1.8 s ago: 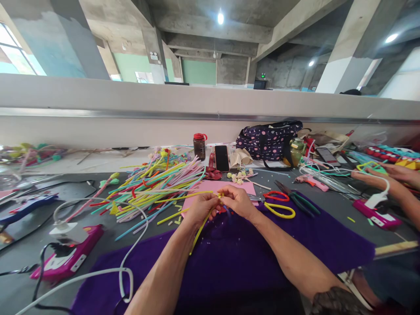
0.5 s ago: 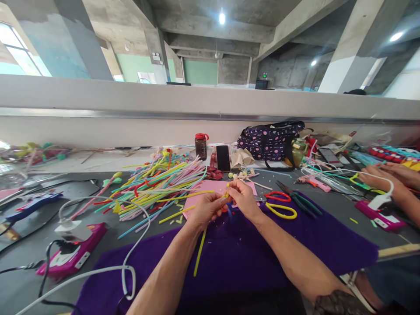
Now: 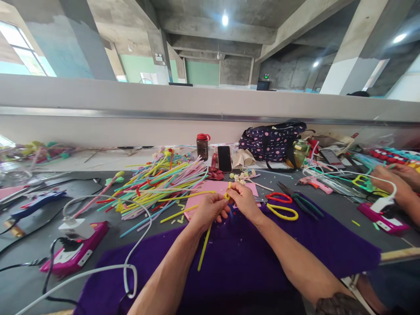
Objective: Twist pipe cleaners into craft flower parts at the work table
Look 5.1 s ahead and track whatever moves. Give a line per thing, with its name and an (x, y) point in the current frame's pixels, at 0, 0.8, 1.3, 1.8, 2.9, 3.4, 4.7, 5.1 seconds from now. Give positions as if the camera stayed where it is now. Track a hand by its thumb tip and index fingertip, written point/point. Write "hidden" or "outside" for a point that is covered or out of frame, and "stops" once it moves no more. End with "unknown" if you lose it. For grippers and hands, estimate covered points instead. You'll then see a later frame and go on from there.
yellow pipe cleaner: (209, 231) (214, 229) (204, 231) (203, 232) (208, 230) (207, 231) (229, 195) (225, 197)
left hand: (230, 201)/(228, 206) (234, 202)/(231, 205) (226, 193)/(227, 199) (227, 195)/(225, 202) (227, 195)/(228, 200) (228, 196)/(226, 204) stops

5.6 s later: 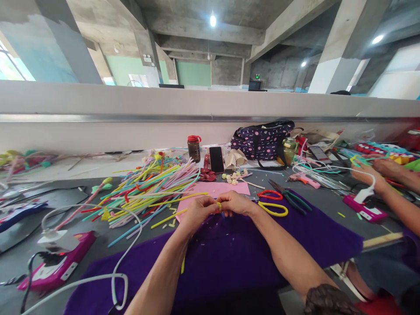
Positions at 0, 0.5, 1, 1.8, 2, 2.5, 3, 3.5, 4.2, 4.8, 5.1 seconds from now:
yellow pipe cleaner: (219, 207) (191, 238) (195, 230) (193, 235) (192, 238) (201, 230) (197, 237) (195, 235) (196, 232) (196, 235) (196, 239)
left hand: (218, 206)/(218, 209) (216, 205)/(214, 209) (216, 201)/(214, 206) (217, 201)/(214, 206) (219, 203)/(215, 208) (220, 199)/(220, 205) (218, 198)/(219, 203) (215, 197)/(214, 201) (215, 199)/(215, 203) stops
right hand: (218, 208)/(217, 211) (223, 206)/(218, 210) (220, 202)/(215, 203) (218, 201)/(214, 200) (218, 199)/(217, 202) (226, 185)/(225, 189) (222, 187)/(222, 189) (220, 197)/(213, 191) (218, 200)/(214, 198) (219, 203)/(217, 201) (219, 202)/(217, 200)

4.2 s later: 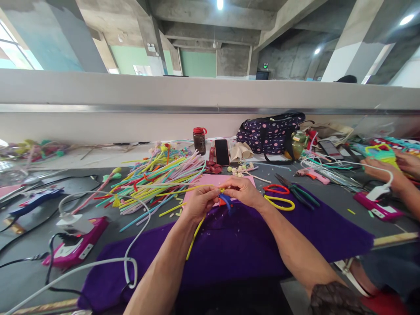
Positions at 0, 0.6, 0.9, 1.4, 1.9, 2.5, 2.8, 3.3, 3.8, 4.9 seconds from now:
yellow pipe cleaner: (201, 221) (201, 225) (201, 228) (212, 207) (213, 218) (234, 219) (234, 217) stops
left hand: (221, 190)/(221, 194) (223, 192)/(220, 199) (222, 192)/(221, 197) (217, 186)/(217, 184) (228, 192)/(225, 194) (217, 187)/(219, 187) (217, 189)/(220, 190) stops
right hand: (224, 192)/(219, 189) (225, 194)/(222, 192) (225, 193)/(222, 191) (227, 182)/(228, 179) (229, 180)/(226, 181) (220, 191)/(220, 192) (220, 190)/(221, 193) (219, 191)/(222, 195) (219, 193)/(221, 197) (219, 190)/(221, 195)

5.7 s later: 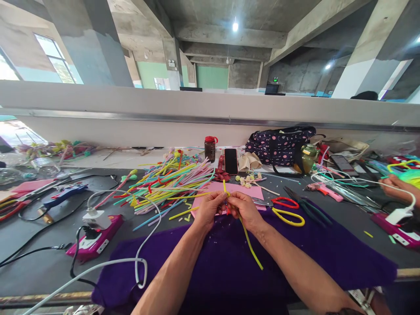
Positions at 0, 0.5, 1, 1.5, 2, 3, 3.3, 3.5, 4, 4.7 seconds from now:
yellow pipe cleaner: (243, 224) (231, 227) (230, 230) (231, 229) (232, 230) (236, 226) (237, 227) (237, 226) (231, 237) (229, 241)
left hand: (228, 195)/(229, 199) (227, 195)/(228, 204) (232, 199)/(230, 206) (231, 198)/(229, 203) (231, 197)/(229, 203) (233, 200)/(234, 195) (230, 198)/(231, 201) (227, 195)/(227, 199) (227, 198)/(226, 201) (232, 207)/(230, 209)
right hand: (229, 198)/(230, 203) (237, 194)/(232, 187) (236, 197)/(232, 195) (235, 198)/(231, 198) (233, 198)/(231, 199) (233, 194)/(235, 203) (232, 195)/(235, 206) (233, 197)/(230, 198) (233, 204)/(226, 201) (232, 203)/(229, 202)

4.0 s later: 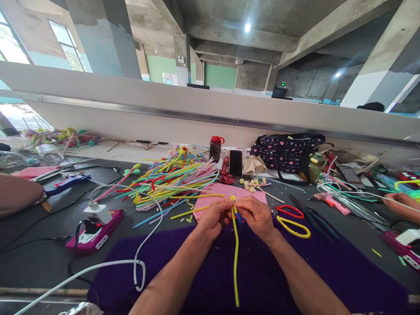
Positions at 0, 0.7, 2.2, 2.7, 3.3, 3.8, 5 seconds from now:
yellow pipe cleaner: (237, 244) (234, 248) (225, 250) (225, 252) (228, 246) (237, 245) (225, 243)
left hand: (234, 202)/(233, 205) (238, 212)/(235, 213) (240, 209)/(240, 211) (244, 210)/(240, 216) (239, 205)/(236, 208) (238, 202)/(237, 206) (236, 206)/(238, 204)
right hand: (240, 210)/(234, 205) (239, 208)/(236, 207) (240, 204)/(238, 204) (243, 204)/(243, 205) (241, 204)/(238, 204) (241, 203)/(240, 205) (240, 203)/(240, 207)

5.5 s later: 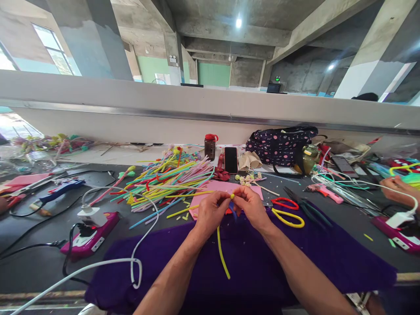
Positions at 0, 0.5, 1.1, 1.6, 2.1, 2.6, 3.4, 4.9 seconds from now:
yellow pipe cleaner: (219, 238) (221, 237) (225, 239) (227, 239) (230, 240) (227, 241) (221, 238) (228, 244)
left hand: (228, 201)/(231, 200) (229, 200)/(230, 201) (234, 203)/(233, 203) (233, 203)/(232, 199) (231, 200)/(229, 199) (231, 201)/(230, 201) (230, 199)/(233, 204) (229, 201)/(228, 208)
right hand: (233, 197)/(233, 195) (233, 198)/(232, 198) (233, 197)/(235, 202) (233, 199)/(234, 201) (237, 194)/(235, 198) (233, 198)/(232, 202) (238, 194)/(236, 198) (233, 203)/(228, 203)

